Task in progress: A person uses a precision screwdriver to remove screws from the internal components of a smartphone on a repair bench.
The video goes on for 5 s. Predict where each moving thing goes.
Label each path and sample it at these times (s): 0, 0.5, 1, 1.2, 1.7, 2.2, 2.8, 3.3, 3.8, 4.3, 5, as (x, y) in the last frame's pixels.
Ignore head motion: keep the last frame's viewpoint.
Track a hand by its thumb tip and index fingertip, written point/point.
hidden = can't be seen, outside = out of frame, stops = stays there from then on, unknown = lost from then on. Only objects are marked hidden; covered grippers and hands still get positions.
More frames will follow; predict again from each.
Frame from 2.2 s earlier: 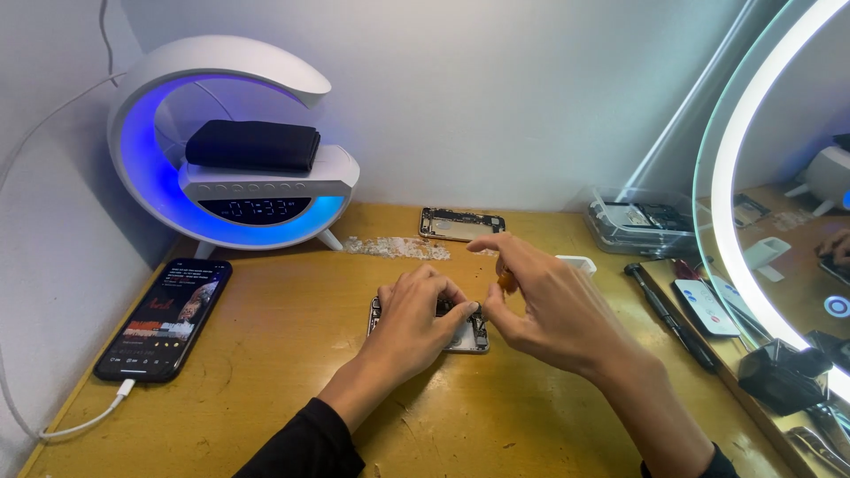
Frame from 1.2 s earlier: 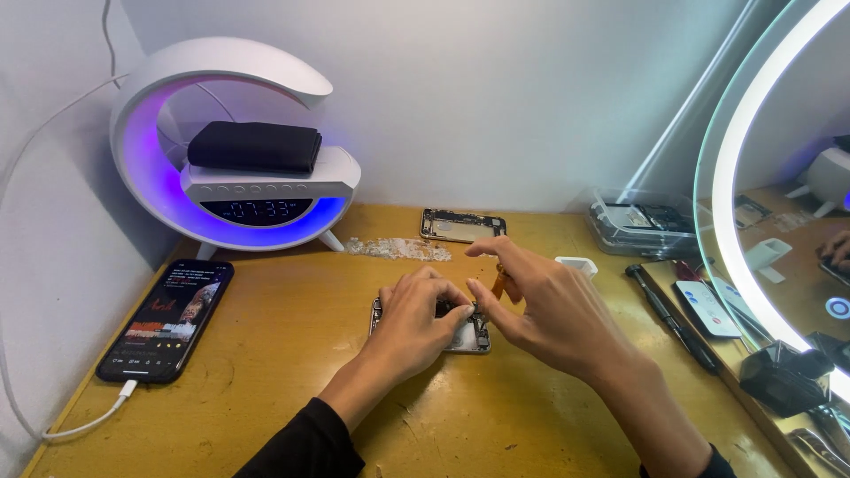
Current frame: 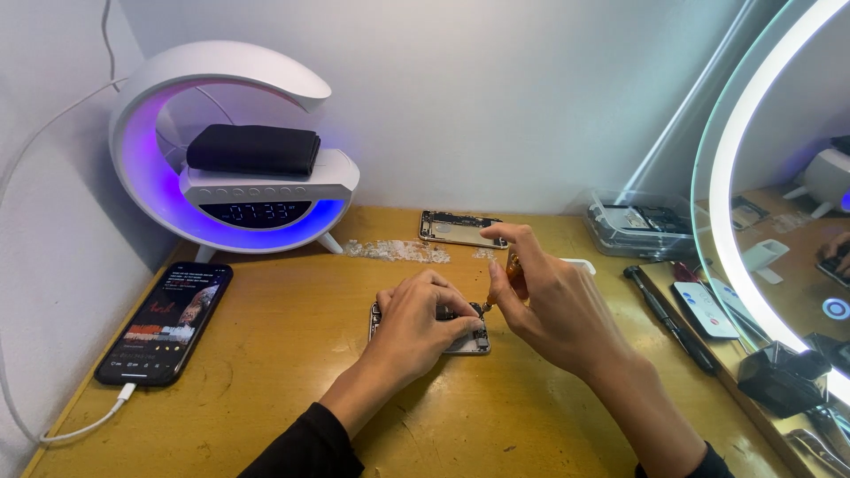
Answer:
orange precision screwdriver: (510, 275) (538, 259) (547, 255) (536, 261) (515, 279) (513, 283) (511, 291) (517, 303) (516, 302) (515, 303) (514, 288)
left hand: (476, 329)/(476, 320) (480, 309)/(479, 308) (487, 285)/(488, 286) (482, 285)/(486, 283) (480, 285)/(481, 282) (473, 295)/(468, 298) (476, 323)/(468, 313) (478, 322)/(468, 311) (478, 321)/(468, 310) (479, 322)/(468, 312) (482, 337)/(479, 329)
right hand: (492, 272)/(484, 232) (529, 248)/(523, 213) (537, 248)/(531, 213) (527, 255)/(518, 219) (505, 279)/(487, 243) (505, 285)/(484, 247) (488, 283)/(481, 270) (493, 304)/(476, 276) (488, 303)/(478, 280) (490, 305)/(481, 281) (497, 292)/(487, 262)

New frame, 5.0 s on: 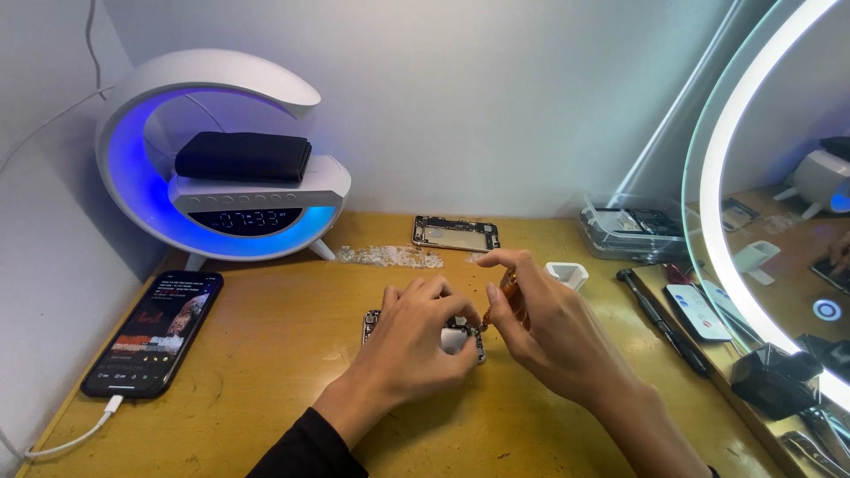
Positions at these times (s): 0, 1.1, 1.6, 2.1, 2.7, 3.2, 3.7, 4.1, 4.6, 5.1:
left hand: (475, 341)/(472, 334) (460, 330)/(457, 329) stops
right hand: (489, 296)/(478, 267) (477, 302)/(474, 277) (479, 298)/(471, 279) (480, 301)/(470, 278) (474, 302)/(472, 286) (467, 305)/(473, 294) (469, 299)/(481, 302) (469, 297)/(466, 290) (475, 309)/(468, 285) (469, 320)/(467, 266)

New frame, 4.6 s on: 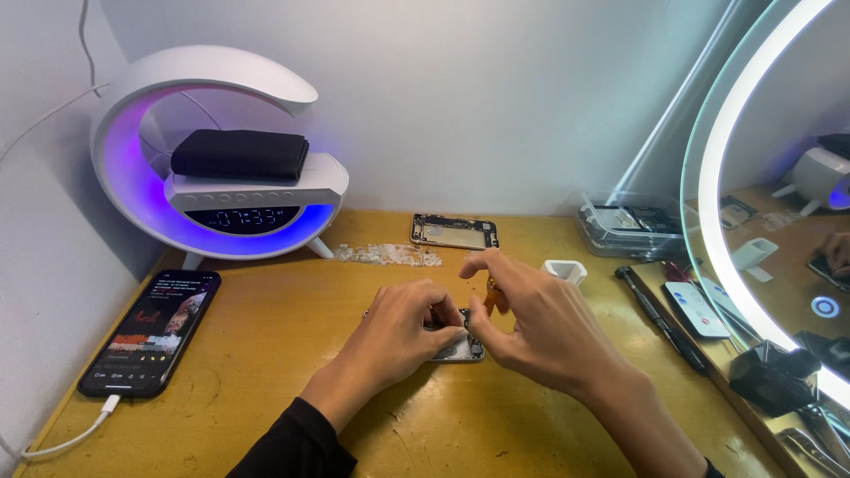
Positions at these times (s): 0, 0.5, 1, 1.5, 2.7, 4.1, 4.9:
orange precision screwdriver: (494, 296) (495, 295) (511, 285) (509, 285) (500, 309) stops
right hand: (474, 308)/(467, 284) (468, 320)/(466, 266) (479, 306)/(491, 234) (477, 307)/(488, 238) (465, 320)/(481, 304) (471, 310)/(466, 289) (470, 319)/(460, 266)

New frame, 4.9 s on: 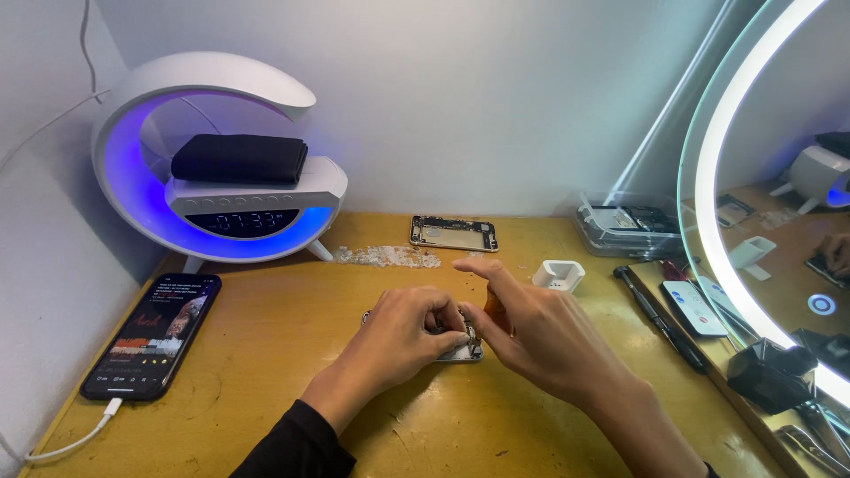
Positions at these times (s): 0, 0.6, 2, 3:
orange precision screwdriver: (498, 308) (510, 295) (608, 246) (636, 230)
left hand: (461, 335)/(455, 339) (468, 340)/(469, 337) (481, 300)/(485, 293) (496, 290)/(486, 288)
right hand: (468, 319)/(457, 267) (481, 300)/(481, 244) (615, 229)/(628, 192) (609, 234)/(579, 232)

